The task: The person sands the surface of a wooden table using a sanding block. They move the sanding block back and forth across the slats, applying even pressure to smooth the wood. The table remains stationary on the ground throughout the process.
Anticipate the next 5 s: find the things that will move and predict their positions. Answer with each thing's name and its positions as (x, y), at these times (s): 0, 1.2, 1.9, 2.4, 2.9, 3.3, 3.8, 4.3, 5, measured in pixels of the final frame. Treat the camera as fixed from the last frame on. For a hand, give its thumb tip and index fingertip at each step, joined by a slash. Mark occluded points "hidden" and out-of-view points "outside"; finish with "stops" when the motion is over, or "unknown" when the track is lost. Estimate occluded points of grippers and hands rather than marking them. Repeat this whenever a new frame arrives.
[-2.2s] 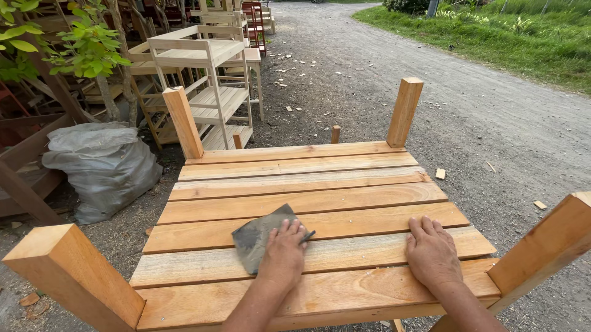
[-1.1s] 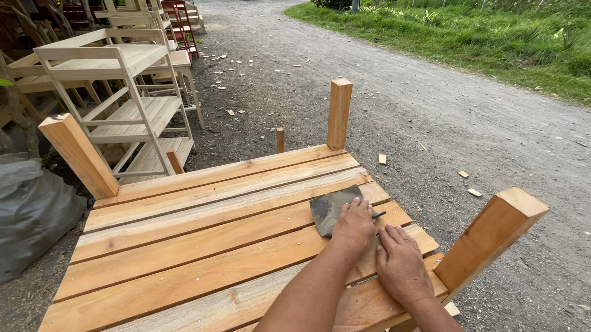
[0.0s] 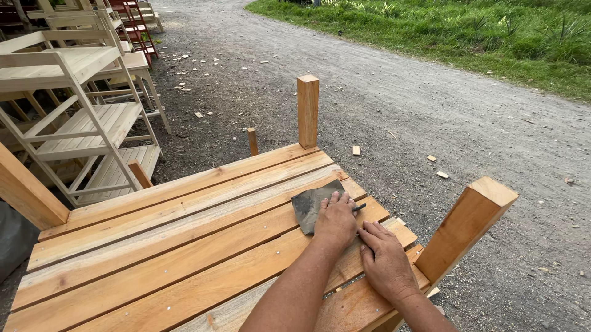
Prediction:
dark gray sandpaper sheet: (319, 205) (308, 215) (301, 222) (317, 217) (336, 206) (351, 197) (347, 198) (314, 206) (316, 213)
left hand: (352, 211)/(352, 200) (342, 223)/(343, 212) (338, 232)/(337, 217) (352, 232)/(354, 217) (370, 224)/(373, 210) (387, 209)/(384, 204) (384, 210)/(386, 200) (351, 213)/(350, 200) (353, 227)/(353, 211)
right hand: (363, 244)/(360, 227) (363, 244)/(359, 229) (361, 243)/(357, 228) (373, 230)/(379, 211) (386, 231)/(388, 212) (388, 234)/(392, 212) (387, 232)/(383, 215) (385, 230)/(380, 218) (393, 224)/(381, 217)

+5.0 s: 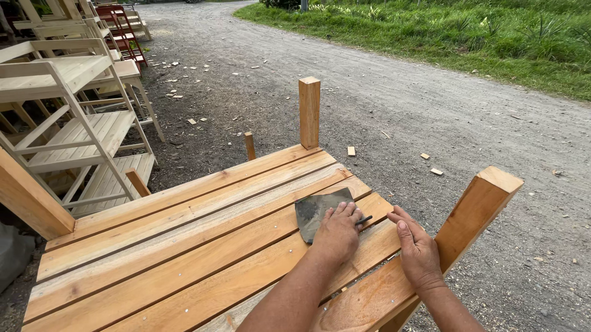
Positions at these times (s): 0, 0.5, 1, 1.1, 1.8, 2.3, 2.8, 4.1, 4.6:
dark gray sandpaper sheet: (324, 213) (323, 222) (319, 251) (325, 240) (273, 266) (273, 275) (243, 292) outside outside
left hand: (361, 225)/(360, 210) (363, 236)/(363, 219) (358, 270)/(358, 247) (364, 256)/(363, 232) (316, 266)/(307, 243) (316, 272)/(306, 254) (288, 282)/(274, 262) outside outside
right hand: (400, 220)/(388, 214) (401, 216)/(390, 211) (388, 216)/(379, 212) (386, 215)/(377, 211) (342, 233)/(335, 228) (333, 227)/(327, 224) (332, 226)/(327, 221) (258, 287)/(263, 246) (261, 287)/(266, 246)

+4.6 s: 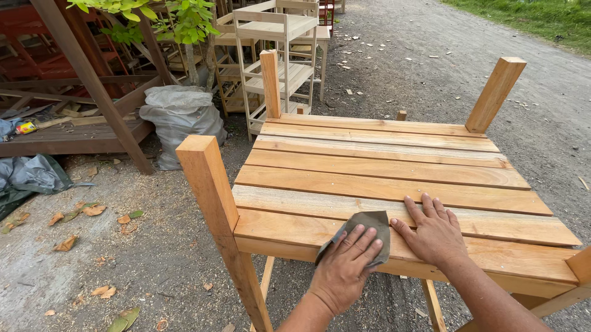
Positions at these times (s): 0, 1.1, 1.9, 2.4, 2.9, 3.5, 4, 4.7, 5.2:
dark gray sandpaper sheet: (358, 240) (353, 250) (281, 238) (287, 240) (289, 239) (296, 242) (301, 243) (285, 231) (283, 234)
left hand: (375, 269)/(378, 243) (351, 274)/(374, 256) (288, 262)/(313, 248) (293, 263)/(318, 249) (292, 262)/(316, 250) (296, 260)/(322, 246) (299, 263)/(326, 251) (303, 263)/(318, 241) (296, 263)/(312, 242)

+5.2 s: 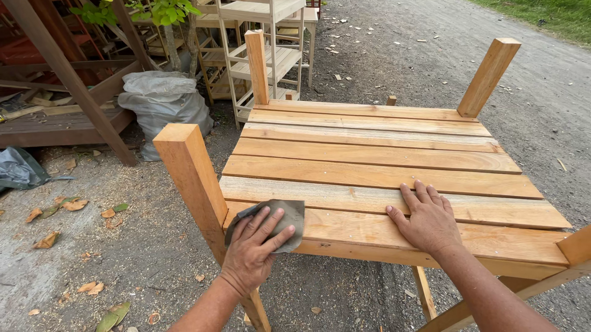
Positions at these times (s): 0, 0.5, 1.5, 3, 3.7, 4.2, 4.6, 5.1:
dark gray sandpaper sheet: (268, 224) (282, 230) (341, 235) (399, 238) (396, 239) (337, 237) (361, 235) (373, 222)
left hand: (282, 253)/(299, 231) (287, 253)/(314, 240) (342, 259)/(371, 242) (402, 267)/(430, 248) (401, 270)/(429, 251) (345, 263)/(370, 246) (368, 265)/(392, 245) (397, 243)/(402, 229)
right hand: (388, 209)/(404, 185) (390, 208)/(406, 186) (443, 197)/(433, 188) (482, 199)/(465, 197) (471, 204)/(467, 198) (464, 210)/(473, 197) (467, 210)/(475, 197) (472, 211)/(480, 198)

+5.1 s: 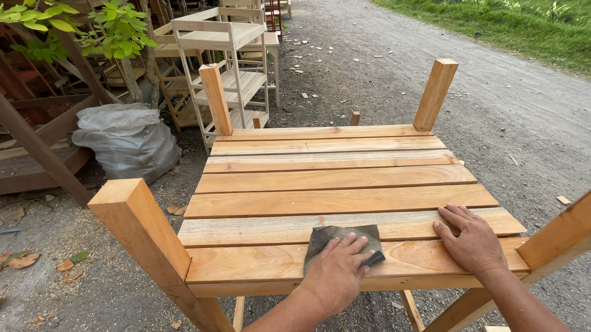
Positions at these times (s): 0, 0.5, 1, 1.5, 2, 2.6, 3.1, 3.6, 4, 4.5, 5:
dark gray sandpaper sheet: (343, 248) (318, 226) (286, 227) (253, 227) (343, 224) (370, 225) (201, 235) (351, 220) (351, 251) (453, 255) (458, 262)
left hand: (368, 268)/(372, 251) (336, 239)/(340, 235) (303, 242)/(315, 241) (276, 246)/(279, 247) (360, 241)/(367, 243) (392, 239)/(395, 239) (233, 232)/(219, 216) (381, 226)/(370, 207) (377, 281)/(380, 249) (464, 289)/(495, 269) (461, 295)/(481, 278)
right hand: (436, 223)/(441, 209) (441, 222)/(445, 209) (446, 221)/(448, 209) (452, 222)/(452, 211) (447, 218)/(446, 209) (446, 213)/(438, 212) (428, 214)/(426, 212) (433, 212)/(430, 211) (451, 201)/(433, 208) (462, 191)/(445, 201) (447, 196)/(440, 207)

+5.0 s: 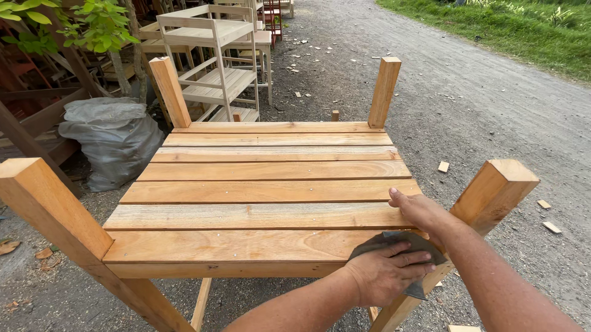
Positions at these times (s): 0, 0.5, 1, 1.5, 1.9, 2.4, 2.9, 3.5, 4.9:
dark gray sandpaper sheet: (399, 258) (401, 260) (400, 268) (380, 270) (332, 272) (324, 273) (368, 272) (333, 272) (204, 276)
left hand: (397, 291)/(420, 274) (402, 293)/(422, 275) (392, 298)/(405, 281) (369, 300)/(370, 289) (321, 304)/(321, 284) (321, 297)/(340, 278) (363, 300)/(372, 284) (333, 303)/(344, 286) (199, 306)/(211, 291)
right hand: (394, 192)/(393, 204) (392, 193)/(390, 206) (387, 202)/(383, 215) (382, 201)/(378, 213) (380, 203)/(380, 204) (382, 206)/(384, 205) (384, 206)/(387, 202) (386, 209)/(386, 205) (263, 213)/(266, 203)

